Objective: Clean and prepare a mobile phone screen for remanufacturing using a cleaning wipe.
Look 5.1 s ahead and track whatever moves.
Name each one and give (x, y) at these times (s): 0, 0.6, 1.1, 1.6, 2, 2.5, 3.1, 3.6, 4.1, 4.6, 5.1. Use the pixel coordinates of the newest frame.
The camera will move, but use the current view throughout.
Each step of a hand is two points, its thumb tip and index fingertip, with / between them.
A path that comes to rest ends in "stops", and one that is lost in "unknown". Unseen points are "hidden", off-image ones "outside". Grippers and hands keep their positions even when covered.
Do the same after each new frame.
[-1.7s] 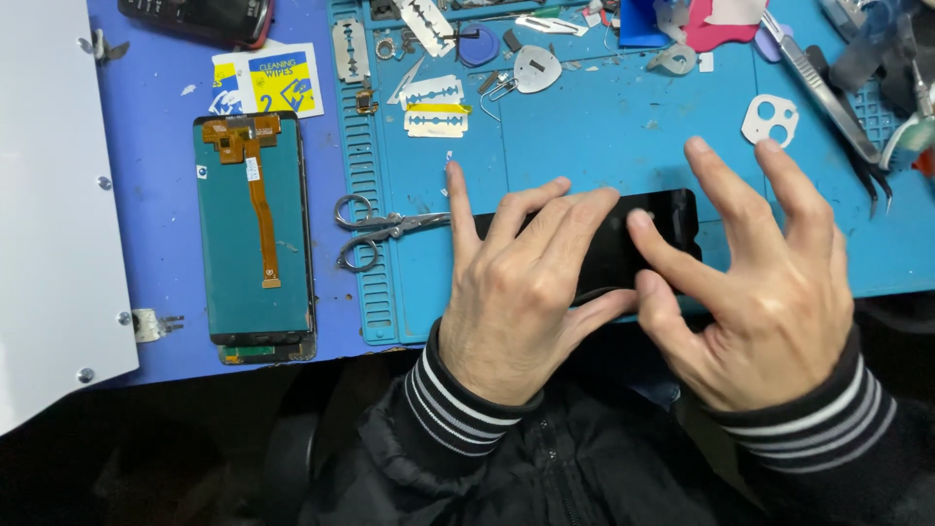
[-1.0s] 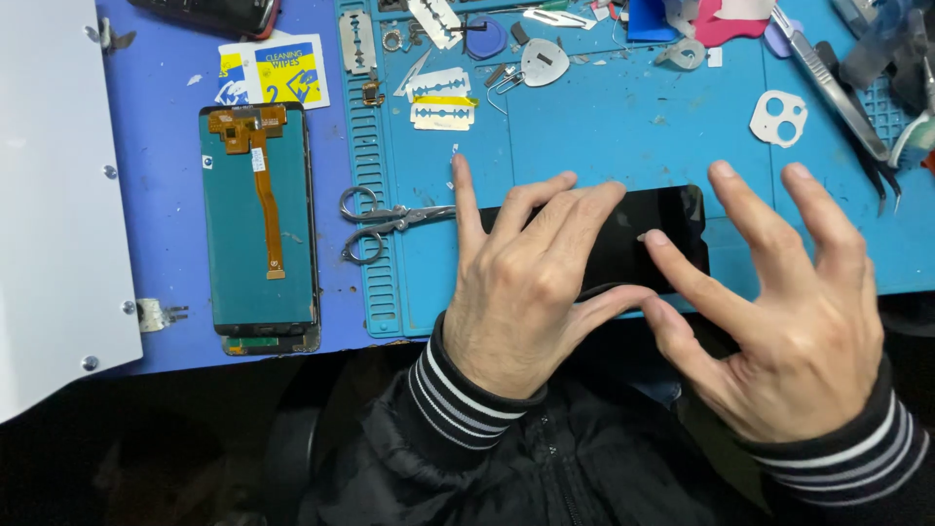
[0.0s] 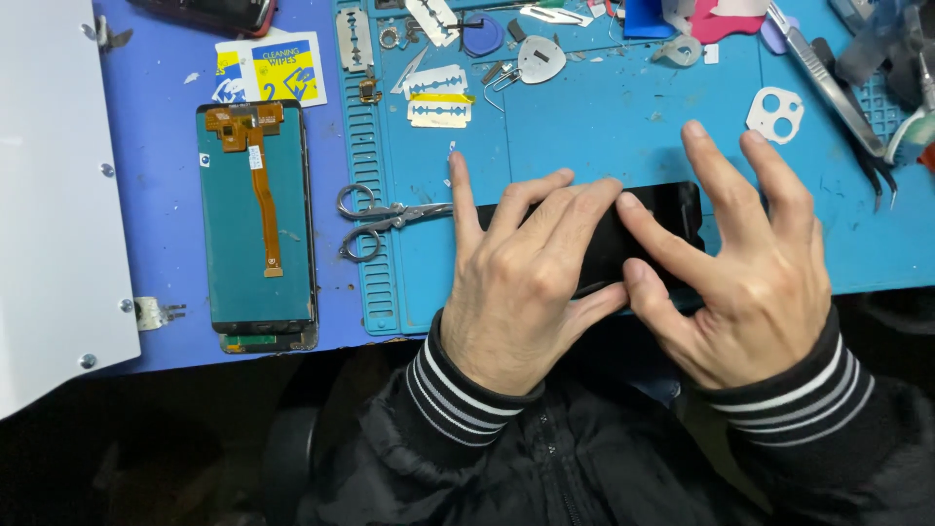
black phone screen: (595, 243) (595, 241) (596, 241) (595, 241) (596, 243) (595, 242) (595, 242) (594, 243) (617, 263) (622, 246) (629, 262)
small whitish roll of adhesive: hidden hidden (651, 248) (645, 239) (653, 255) (643, 251) hidden hidden (657, 275) (660, 253) (669, 271)
left hand: (641, 282)/(614, 186) (641, 290)/(614, 183) (655, 293)/(613, 184) (654, 292)/(613, 181) (655, 295)/(614, 185) (657, 296)/(612, 183) (640, 280)/(613, 187) (659, 300)/(615, 182) (639, 320)/(627, 205) (648, 291)/(632, 191) (627, 309)/(608, 213)
right hand: (637, 262)/(630, 204) (652, 280)/(633, 224) (672, 306)/(653, 259) (657, 293)/(647, 239) (675, 319)/(655, 266) (657, 301)/(654, 246) (635, 274)/(630, 218) (656, 305)/(641, 245) (672, 325)/(645, 268) (651, 313)/(656, 251) (657, 329)/(663, 267)

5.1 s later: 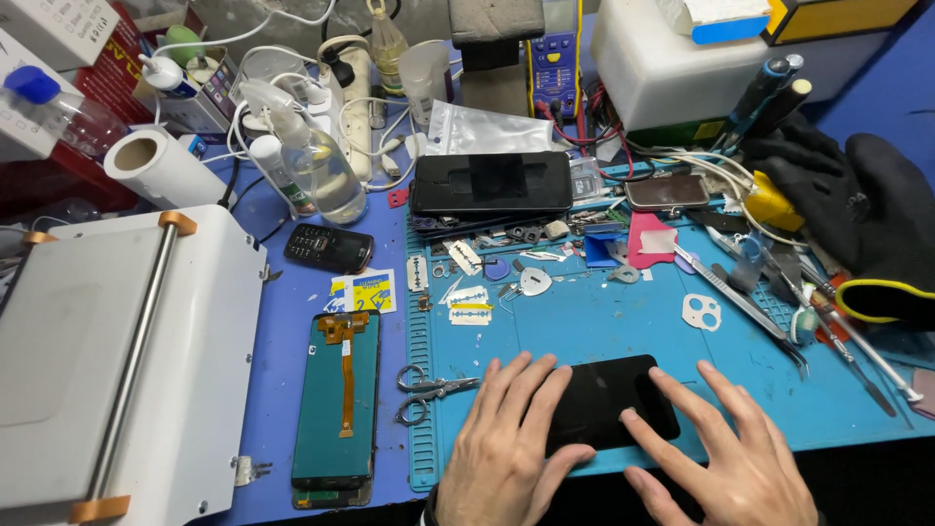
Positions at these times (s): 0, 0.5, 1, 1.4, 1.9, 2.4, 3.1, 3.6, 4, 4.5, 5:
black phone screen: (589, 405) (582, 399) (578, 401) (565, 390) stops
small whitish roll of adhesive: (627, 413) (620, 405) (609, 401) (600, 397) hidden hidden (599, 395) (603, 410) (596, 410) stops
left hand: (596, 444)/(567, 368) (602, 437)/(564, 347) (593, 435)/(568, 370) (587, 423)/(552, 353) stops
right hand: (633, 468)/(623, 411) (619, 459)/(614, 407) (618, 451)/(605, 403) (621, 442)/(604, 400) (618, 436)/(601, 391) (598, 422)/(586, 380) (609, 439)/(601, 403) (643, 466)/(629, 425) (622, 450)/(605, 409) (601, 452)/(590, 400) (604, 465)/(596, 414)

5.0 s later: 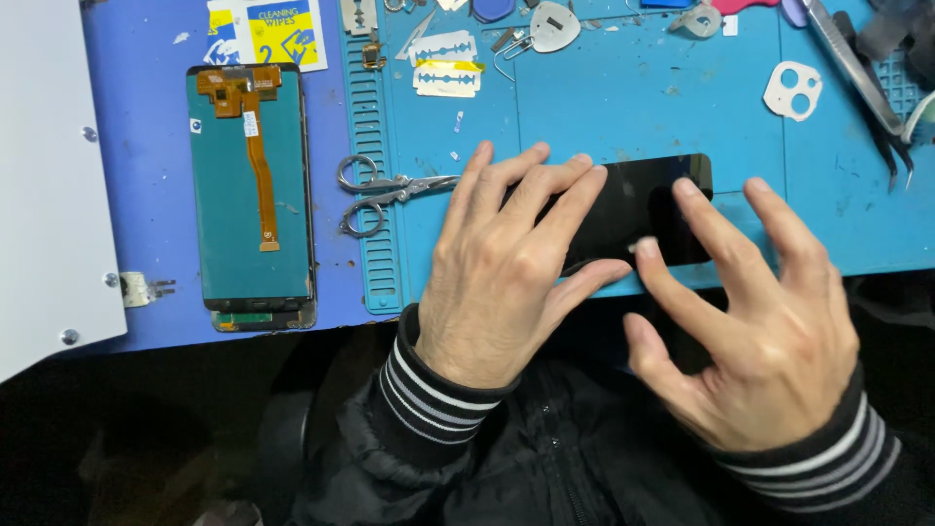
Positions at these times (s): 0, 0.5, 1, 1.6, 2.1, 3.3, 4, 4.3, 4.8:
small whitish roll of adhesive: (640, 245) (641, 245) (642, 244) (635, 235) hidden hidden (626, 199) (628, 205) (630, 216)
left hand: (624, 267)/(598, 168) (622, 266)/(595, 169) (625, 267)/(597, 170) (625, 266)/(598, 169) (617, 270)/(597, 171) (607, 270)/(600, 174) (602, 268)/(597, 175) (606, 272)/(597, 174) (621, 274)/(595, 177)
right hand: (633, 310)/(640, 250) (616, 283)/(633, 207) (642, 309)/(637, 257) (639, 301)/(636, 245) (615, 270)/(633, 197) (610, 267)/(633, 191) (612, 264)/(635, 189) (610, 249)/(627, 167) (635, 284)/(634, 225)

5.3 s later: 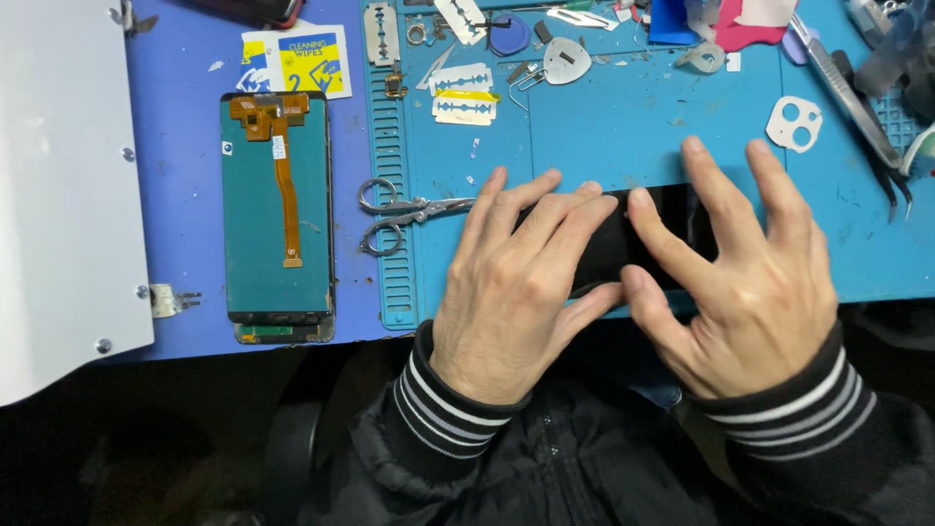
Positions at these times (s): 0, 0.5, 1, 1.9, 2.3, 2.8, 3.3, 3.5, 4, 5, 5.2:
small whitish roll of adhesive: (640, 230) (638, 224) (636, 219) (630, 202) (634, 211) (634, 208) (633, 204) (633, 203) (630, 201) (624, 197) (615, 195)
left hand: (618, 290)/(609, 196) (615, 292)/(607, 199) (620, 296)/(607, 200) (626, 291)/(611, 198) (626, 295)/(611, 203) (623, 286)/(612, 198) (615, 291)/(611, 199) (626, 295)/(606, 204) (617, 294)/(612, 197) (629, 296)/(578, 137) (622, 301)/(577, 141)
right hand: (629, 269)/(633, 196) (622, 277)/(635, 205) (634, 284)/(641, 225) (631, 259)/(634, 197) (639, 270)/(640, 219) (613, 252)/(627, 185) (615, 242)/(626, 177) (638, 264)/(641, 212) (628, 251)/(625, 187) (629, 266)/(627, 213) (629, 257)/(620, 206)

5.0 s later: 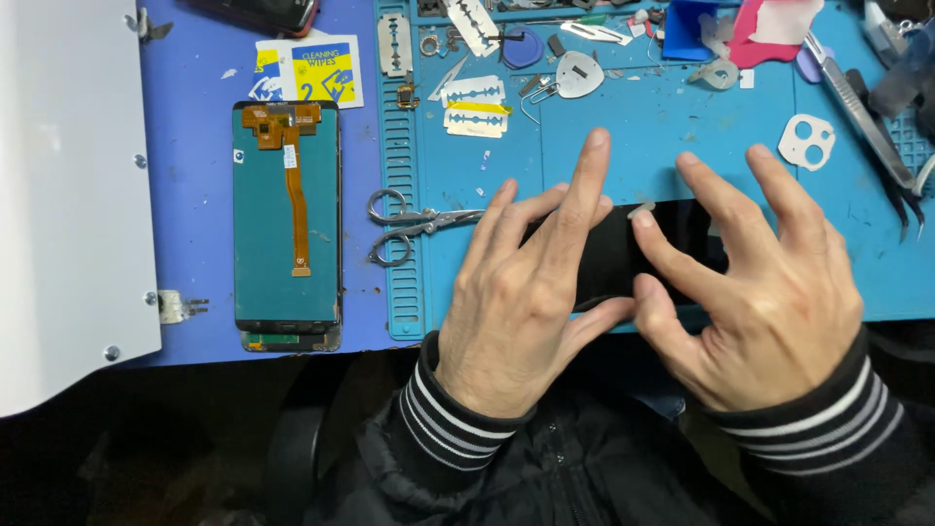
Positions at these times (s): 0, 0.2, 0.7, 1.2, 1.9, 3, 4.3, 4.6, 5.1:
small whitish roll of adhesive: (640, 210) (630, 208) (632, 209) (633, 211) (633, 221) (622, 221) hidden hidden (626, 223)
left hand: (642, 309)/(598, 151) (635, 313)/(597, 155) (638, 290)/(597, 154) (642, 315)/(596, 159) (640, 311)/(602, 160) (629, 313)/(600, 160) (627, 292)/(602, 164) (631, 282)/(602, 166) (631, 304)/(601, 164)
right hand: (642, 278)/(642, 226) (643, 270)/(635, 218) (621, 262)/(616, 202) (652, 289)/(642, 237) (645, 276)/(645, 213) (641, 278)/(628, 214) (621, 272)/(622, 206) (611, 265)/(616, 198) (628, 282)/(633, 224)

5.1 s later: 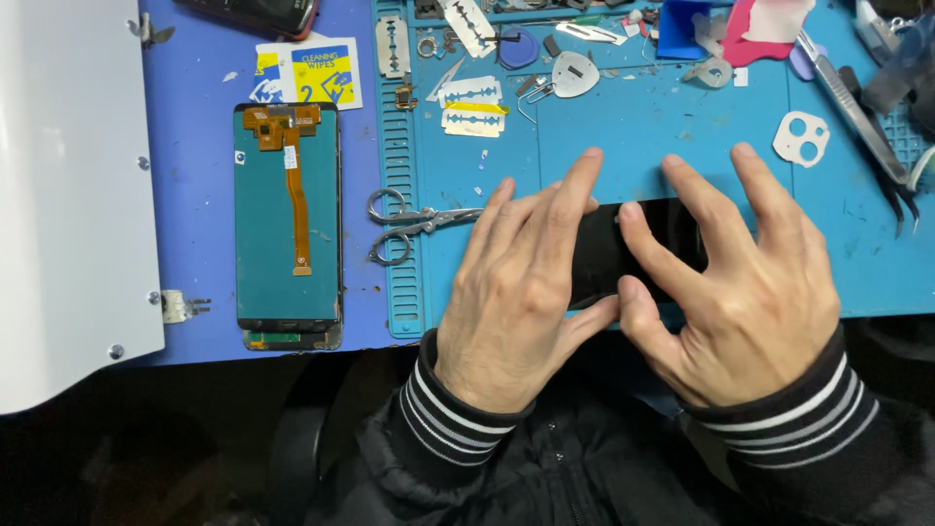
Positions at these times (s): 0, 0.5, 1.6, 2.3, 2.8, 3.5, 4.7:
small whitish roll of adhesive: (621, 218) hidden hidden hidden hidden (626, 239) (641, 248)
left hand: (628, 300)/(595, 159) (623, 290)/(595, 160) (621, 292)/(594, 161) (617, 293)/(593, 164) (616, 288)/(591, 165) (625, 305)/(591, 166) (644, 310)/(593, 165)
right hand: (624, 277)/(628, 219) (611, 256)/(617, 197) (619, 264)/(629, 207) (607, 276)/(631, 214) (613, 273)/(625, 216) (631, 289)/(634, 242) (657, 319)/(663, 263)

